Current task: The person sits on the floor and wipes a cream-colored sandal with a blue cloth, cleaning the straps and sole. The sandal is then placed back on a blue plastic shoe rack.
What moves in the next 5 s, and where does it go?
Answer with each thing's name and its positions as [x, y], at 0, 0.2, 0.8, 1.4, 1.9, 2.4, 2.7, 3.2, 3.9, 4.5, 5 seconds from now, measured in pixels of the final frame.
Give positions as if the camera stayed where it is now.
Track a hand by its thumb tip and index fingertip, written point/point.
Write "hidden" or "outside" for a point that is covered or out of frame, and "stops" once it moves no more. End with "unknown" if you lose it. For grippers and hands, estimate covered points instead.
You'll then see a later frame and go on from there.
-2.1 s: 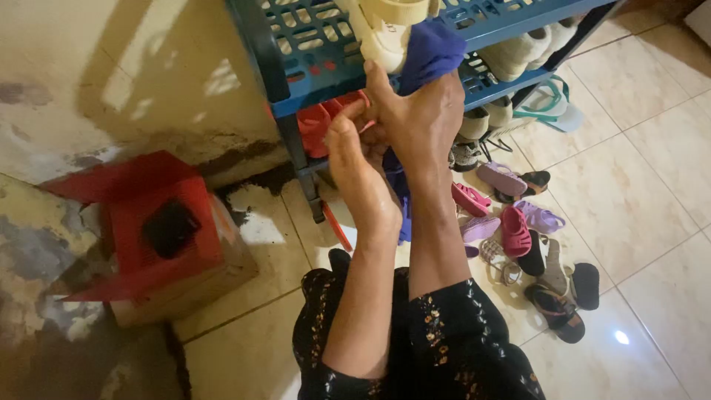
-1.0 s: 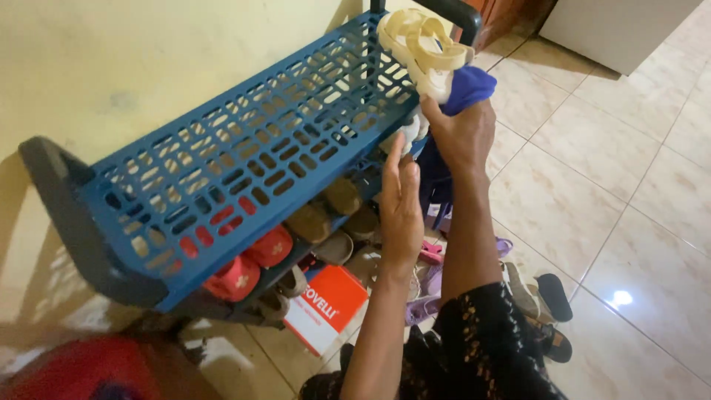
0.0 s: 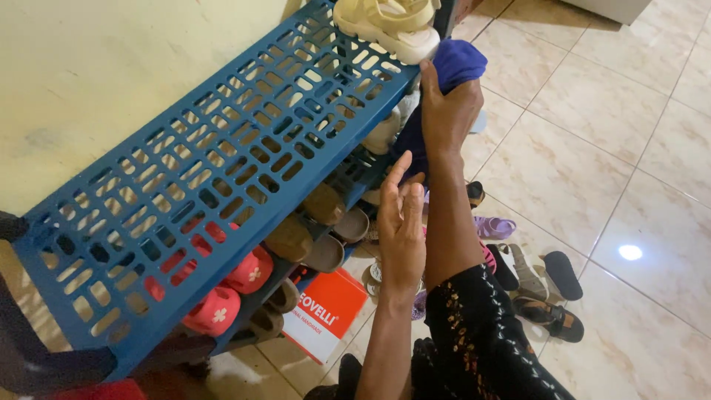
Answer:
blue cloth: [453, 69] [486, 85] [656, 306] [574, 355] [519, 286] [530, 312] [565, 337] [633, 387] [597, 295] [558, 328] [565, 269]
cream sandal with pale yellow straps: [526, 272] [526, 272] [526, 272] [526, 272] [526, 272] [530, 251] [560, 262] [548, 311] [570, 361] [500, 275] [549, 352]
left hand: [414, 185]/[409, 155] [409, 186]/[402, 156] [429, 191]/[424, 159] [497, 287]/[487, 254] [546, 283]/[566, 279] [555, 282]/[559, 274] [509, 263]/[479, 251] [473, 275]/[498, 258] [550, 302]/[537, 261] [485, 280]/[495, 260] [500, 289]/[501, 272]
right hand: [426, 60]/[441, 64] [464, 72]/[468, 76] outside [594, 322]/[589, 317] [528, 257]/[539, 260] [533, 282]/[530, 283] [571, 309]/[557, 293] [678, 382]/[658, 367] [566, 314]/[596, 256] [524, 357]/[547, 313] [565, 274]/[547, 255]

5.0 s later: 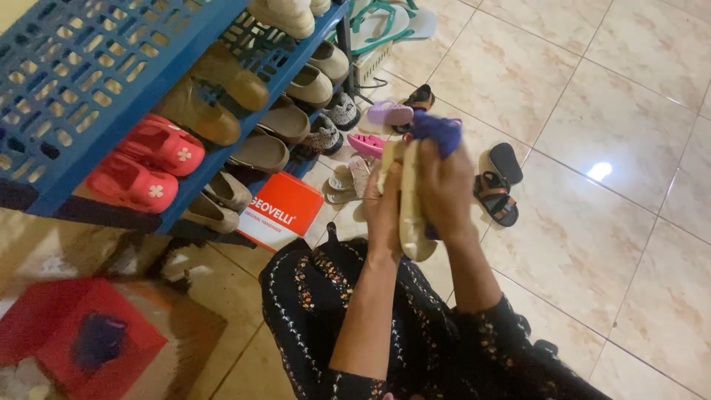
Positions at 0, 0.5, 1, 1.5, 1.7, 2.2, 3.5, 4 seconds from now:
blue cloth: [437, 136] [408, 194] [450, 150] [446, 189] [454, 138] [419, 212] [430, 171] [439, 202]
cream sandal with pale yellow straps: [409, 198] [401, 158] [409, 183] [417, 182] [426, 188] [414, 169] [402, 181] [390, 177]
left hand: [394, 167]/[398, 155] [389, 160]/[382, 148] [387, 160]/[389, 151] [402, 158]/[393, 147] [410, 165]/[397, 151] [405, 161]/[406, 145] [393, 160]/[380, 149] [361, 171]/[358, 166]
right hand: [433, 138]/[425, 127] [401, 208]/[401, 178] [445, 152]/[437, 133] [439, 198]/[429, 166] [457, 148]/[446, 116] [428, 215]/[411, 192] [432, 180]/[420, 153] [415, 205]/[424, 188]

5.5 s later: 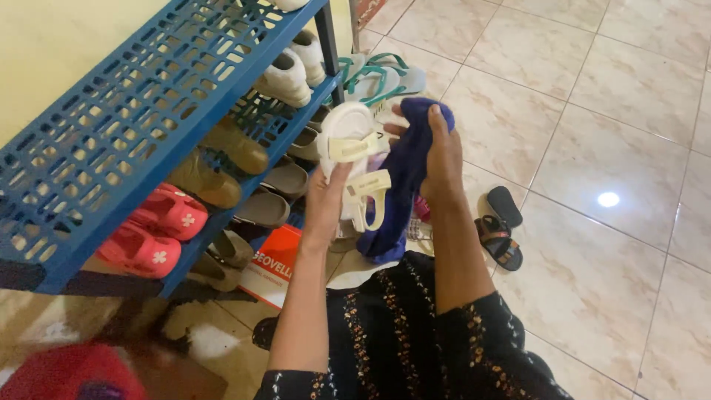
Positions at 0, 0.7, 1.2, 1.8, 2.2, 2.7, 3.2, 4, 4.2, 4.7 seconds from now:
blue cloth: [402, 178] [377, 167] [357, 207] [335, 229] [335, 228] [352, 220] [351, 221] [359, 211] [343, 203] [354, 180]
cream sandal with pale yellow straps: [353, 164] [306, 160] [275, 159] [295, 163] [292, 158] [266, 163] [315, 183] [335, 182] [324, 191] [337, 191]
left hand: [348, 162]/[358, 154] [287, 156]/[310, 133] [249, 158]/[288, 136] [277, 160]/[279, 145] [278, 163]/[274, 148] [240, 163]/[273, 146] [296, 170]/[307, 153] [310, 170]/[319, 155] [292, 166]/[325, 163] [316, 173]/[318, 160]
right hand: [436, 107]/[410, 105] [393, 108]/[370, 104] [341, 199]/[321, 157] [343, 212]/[340, 200] [336, 207]/[335, 203] [358, 205]/[350, 194] [350, 191]/[335, 170] [348, 188]/[348, 177] [343, 202]/[327, 184] [340, 202]/[349, 187]

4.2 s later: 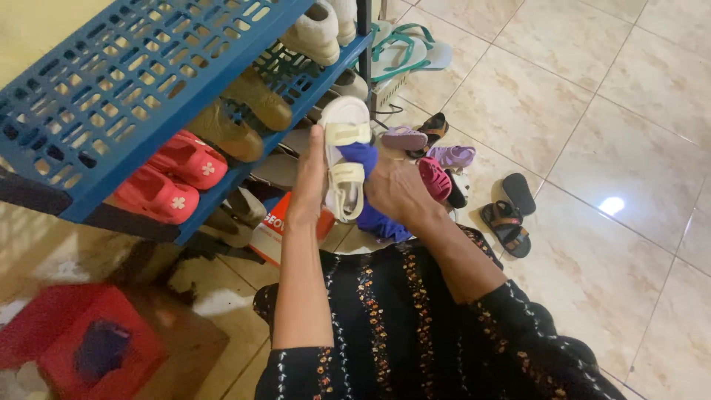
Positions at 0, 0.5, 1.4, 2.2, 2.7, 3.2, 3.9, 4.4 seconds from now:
blue cloth: [364, 172] [377, 151] [369, 183] [382, 136] [360, 189] [351, 147] [339, 163] [394, 182]
cream sandal with pale yellow straps: [345, 158] [359, 159] [344, 153] [344, 153] [301, 140] [325, 133] [311, 126] [303, 141]
left hand: [316, 128]/[349, 129] [340, 138]/[342, 125] [313, 130]/[331, 118] [326, 131]/[350, 126] [269, 132]/[282, 113] [324, 146]/[329, 123] [300, 138]/[321, 122] [248, 137]/[279, 111]
right hand: [364, 171]/[349, 151] [360, 172]/[371, 157] [351, 176]/[350, 155] [369, 141]/[380, 95] [367, 156]/[366, 154] [340, 166]/[346, 119] [333, 186]/[342, 134] [444, 122]/[406, 129]

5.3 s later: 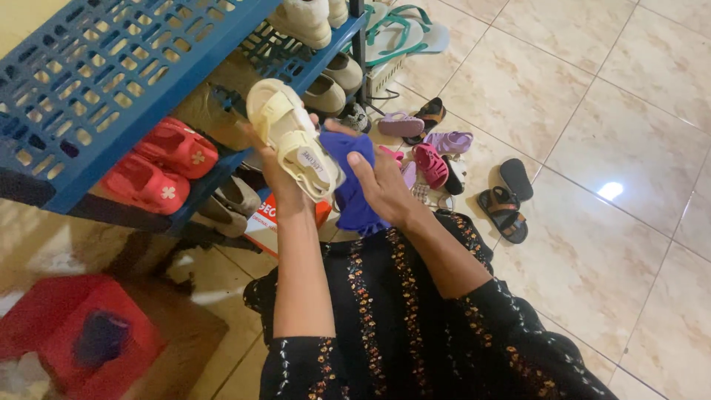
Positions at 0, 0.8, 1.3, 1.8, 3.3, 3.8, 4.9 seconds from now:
blue cloth: [349, 178] [343, 154] [372, 133] [366, 158] [361, 125] [365, 116] [349, 141]
cream sandal with pale yellow straps: [293, 140] [309, 151] [336, 152] [334, 137] [349, 158] [355, 160] [302, 155]
left hand: [242, 128]/[289, 103] [266, 130]/[306, 110] [294, 124]/[330, 110] [291, 117]/[302, 100] [323, 133]/[352, 127] [346, 135]/[355, 122] [234, 156]/[265, 122]
right hand: [349, 154]/[333, 138] [343, 164]/[335, 120] [363, 142]/[344, 138] [349, 146]/[350, 126] [355, 146]/[349, 102] [364, 131]/[359, 94] [367, 142]/[356, 129]

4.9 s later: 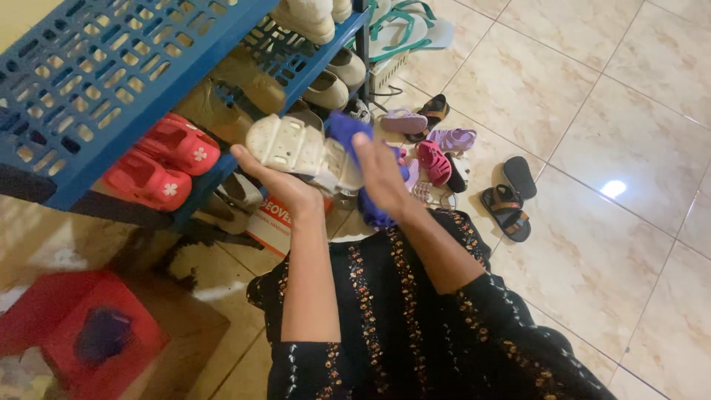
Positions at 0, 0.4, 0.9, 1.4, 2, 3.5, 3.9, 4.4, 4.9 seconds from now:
blue cloth: [350, 139] [338, 148] [343, 135] [355, 121] [318, 167] [342, 174] [342, 151] [374, 132] [382, 128]
cream sandal with pale yellow straps: [302, 153] [295, 135] [319, 150] [346, 177] [270, 139] [278, 144] [317, 150] [352, 176] [361, 192]
left hand: [233, 155]/[265, 119] [276, 132]/[293, 124] [280, 128]/[305, 114] [325, 127]/[345, 121] [231, 134]/[249, 113] [238, 129]/[254, 112] [291, 116]/[294, 98] [344, 135]/[351, 122] [361, 147]/[367, 139]
right hand: [368, 140]/[357, 127] [335, 163]/[335, 124] [337, 155]/[341, 105] [349, 135]/[352, 92] [312, 206]/[299, 162] [327, 180]/[325, 156] [324, 172]/[340, 118] [369, 136]/[367, 115] [384, 125]/[374, 115]

